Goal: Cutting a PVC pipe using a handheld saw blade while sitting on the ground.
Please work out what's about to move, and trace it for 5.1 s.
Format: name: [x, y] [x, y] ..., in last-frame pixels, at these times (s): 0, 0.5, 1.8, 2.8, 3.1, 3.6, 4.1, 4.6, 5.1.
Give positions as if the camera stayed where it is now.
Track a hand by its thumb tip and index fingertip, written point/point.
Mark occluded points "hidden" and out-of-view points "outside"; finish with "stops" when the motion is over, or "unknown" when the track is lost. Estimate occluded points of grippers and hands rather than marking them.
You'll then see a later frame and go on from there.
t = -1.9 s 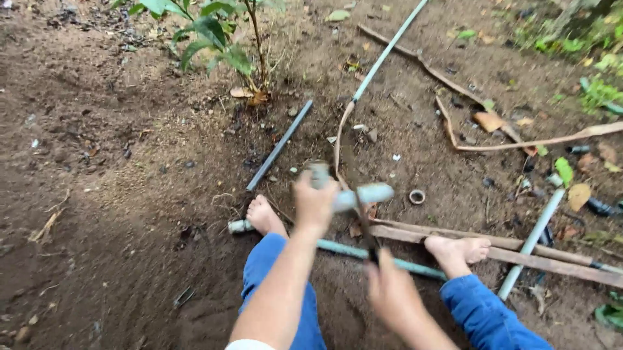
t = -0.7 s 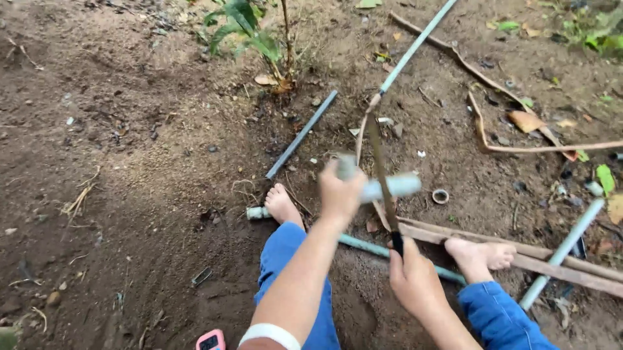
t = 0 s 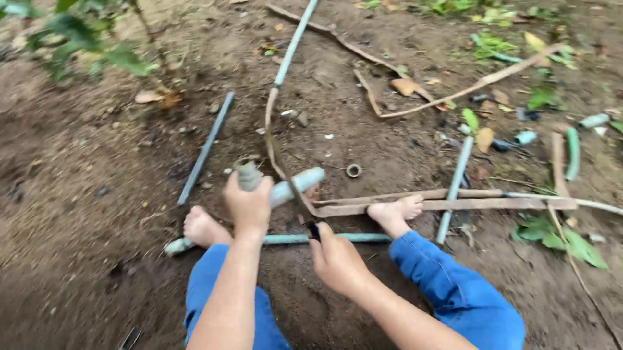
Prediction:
grey PVC pipe with elbow fitting: [280, 193] [239, 189] [268, 196] [239, 184] [240, 185] [250, 191] [251, 190] [251, 190] [245, 187]
saw blade with black handle: [295, 192] [276, 218] [288, 201] [283, 215] [298, 210] [308, 177] [289, 198] [273, 193] [273, 211]
left hand: [258, 178]/[252, 173] [228, 173]/[214, 165] [240, 177]/[232, 169] [223, 175]/[213, 170] [220, 172]/[214, 169] [236, 175]/[230, 172] [236, 175]/[229, 170] [235, 175]/[227, 172] [232, 174]/[222, 170]
right hand: [314, 251]/[317, 242] [310, 278]/[309, 270] [308, 261]/[306, 256] [318, 279]/[316, 271] [336, 286]/[330, 276] [335, 260]/[328, 249] [323, 269]/[317, 255] [313, 260]/[312, 249] [314, 266]/[312, 259]

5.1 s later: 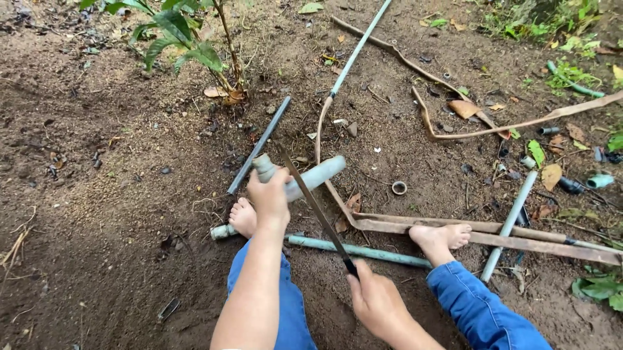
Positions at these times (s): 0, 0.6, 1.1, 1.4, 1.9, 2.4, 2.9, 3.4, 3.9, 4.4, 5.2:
grey PVC pipe with elbow fitting: [297, 187] [305, 191] [304, 191] [305, 192] [308, 194] [317, 202] [301, 190] [308, 186] [327, 191] [332, 192] [341, 190]
saw blade with black handle: [319, 214] [333, 199] [341, 199] [333, 198] [328, 202] [331, 192] [329, 214] [358, 206] [405, 125] [402, 123] [409, 128]
left hand: [288, 173]/[279, 167] [293, 174]/[288, 172] [292, 174]/[286, 170] [291, 174]/[286, 170] [294, 177]/[289, 174] [298, 185]/[288, 172] [291, 177]/[284, 169] [293, 176]/[288, 173] [315, 183]/[309, 185] [320, 183]/[313, 182] [336, 187]/[322, 172]
right hand: [352, 275]/[350, 268] [359, 272]/[355, 264] [359, 267]/[358, 258] [357, 268]/[357, 261] [354, 273]/[357, 262] [350, 255]/[353, 254] [351, 263]/[354, 263] [370, 262]/[368, 254] [371, 189]/[384, 177] [373, 178]/[381, 177] [380, 175]/[386, 180]

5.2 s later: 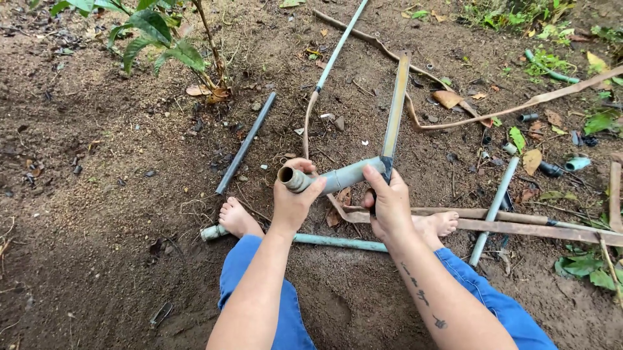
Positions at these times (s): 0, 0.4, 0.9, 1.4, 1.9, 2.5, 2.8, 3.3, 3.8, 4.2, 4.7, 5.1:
grey PVC pipe with elbow fitting: [331, 181] [334, 179] [329, 180] [287, 166] [291, 167] [307, 176] [293, 171] [313, 179] [318, 184] [307, 176] [302, 174] [299, 171]
saw blade with black handle: [395, 117] [396, 117] [383, 122] [320, 148] [305, 169] [313, 165] [308, 181] [317, 164] [320, 165] [317, 164] [315, 162] [306, 163]
left hand: [326, 179]/[311, 164] [334, 178]/[318, 168] [320, 170]/[312, 173] [275, 158]/[266, 161] [284, 161]/[277, 166] [293, 166]/[289, 174] [283, 165]/[278, 170] [302, 172]/[296, 181] [304, 173]/[299, 179] [293, 166]/[289, 173] [288, 167]/[284, 166] [286, 164]/[278, 162]
right hand: [369, 165]/[374, 170] [370, 166]/[375, 170] [367, 170]/[370, 174] [351, 229]/[343, 216] [340, 236]/[337, 223] [343, 237]/[342, 224] [341, 247]/[341, 236] [342, 235]/[341, 227] [340, 238]/[341, 231] [345, 235]/[342, 228] [343, 240]/[341, 229] [337, 238]/[334, 225]

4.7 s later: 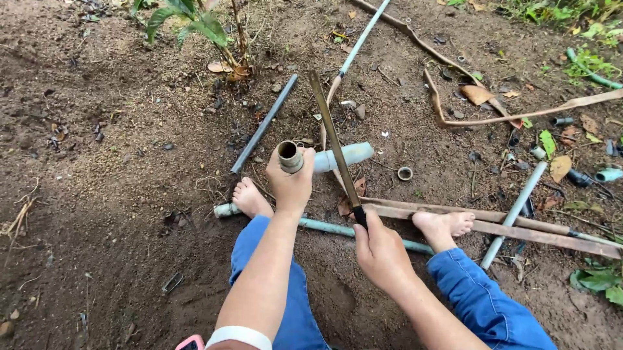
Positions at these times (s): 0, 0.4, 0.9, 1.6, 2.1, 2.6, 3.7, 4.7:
grey PVC pipe with elbow fitting: [322, 161] [320, 158] [307, 151] [326, 162] [335, 169] [315, 159] [316, 157] [321, 163]
saw blade with black handle: [337, 151] [328, 151] [322, 160] [333, 154] [339, 147] [327, 168] [329, 170] [332, 165]
left hand: [309, 153]/[305, 152] [307, 151]/[299, 148] [293, 144]/[285, 143] [306, 150]/[304, 144] [325, 156]/[318, 159] [301, 149]/[298, 151] [306, 146]/[298, 152] [305, 154]/[293, 144]
right hand: [359, 231]/[357, 220] [353, 228]/[351, 215] [350, 241]/[352, 230] [354, 237]/[356, 229] [357, 224]/[359, 217] [350, 242]/[352, 231] [350, 239]/[349, 231] [352, 243]/[354, 228]

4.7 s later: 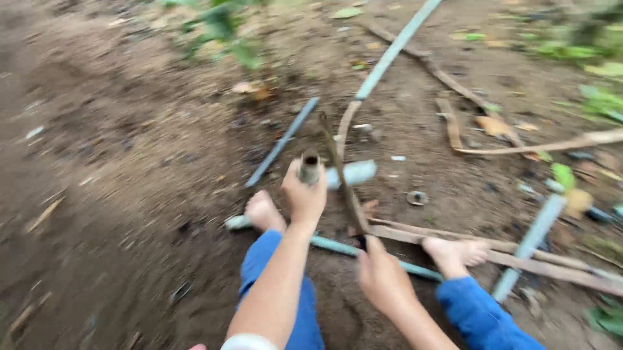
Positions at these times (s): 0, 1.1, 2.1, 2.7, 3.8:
grey PVC pipe with elbow fitting: [333, 178] [352, 191] [346, 181] [324, 170] [337, 183]
saw blade with black handle: [344, 180] [357, 174] [353, 168] [341, 192] [350, 176]
left hand: [318, 168]/[308, 158] [340, 181]/[333, 180] [332, 164]/[326, 175] [311, 161]/[303, 157] [327, 168]/[323, 175]
right hand: [360, 257]/[362, 243] [365, 245]/[363, 236] [363, 244]/[364, 241] [358, 269]/[356, 258] [367, 252]/[364, 242]

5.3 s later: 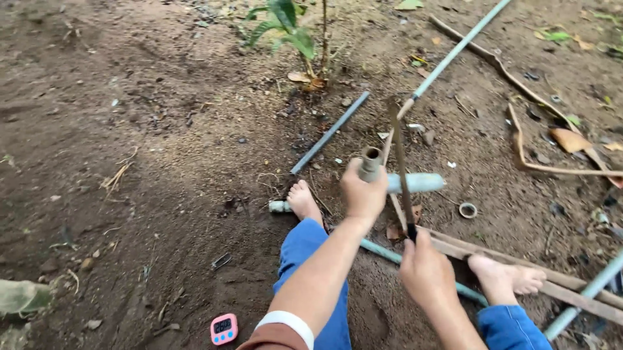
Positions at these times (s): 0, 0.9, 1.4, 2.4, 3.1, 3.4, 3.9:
grey PVC pipe with elbow fitting: [393, 183] [378, 168] [393, 183] [382, 180] [378, 178] [360, 166] [358, 165]
saw blade with black handle: [402, 170] [391, 178] [403, 172] [397, 182] [388, 174] [377, 191] [374, 184]
left hand: [381, 170]/[374, 168] [367, 157]/[360, 158] [383, 169]/[376, 166] [371, 164]/[365, 157] [366, 163]/[345, 155] [346, 153]/[343, 154] [345, 153]/[341, 153]
right hand: [408, 246]/[413, 241] [403, 256]/[407, 248] [407, 248]/[413, 241] [403, 260]/[403, 244] [397, 247]/[395, 240] [388, 263]/[392, 251] [390, 259]/[394, 257]

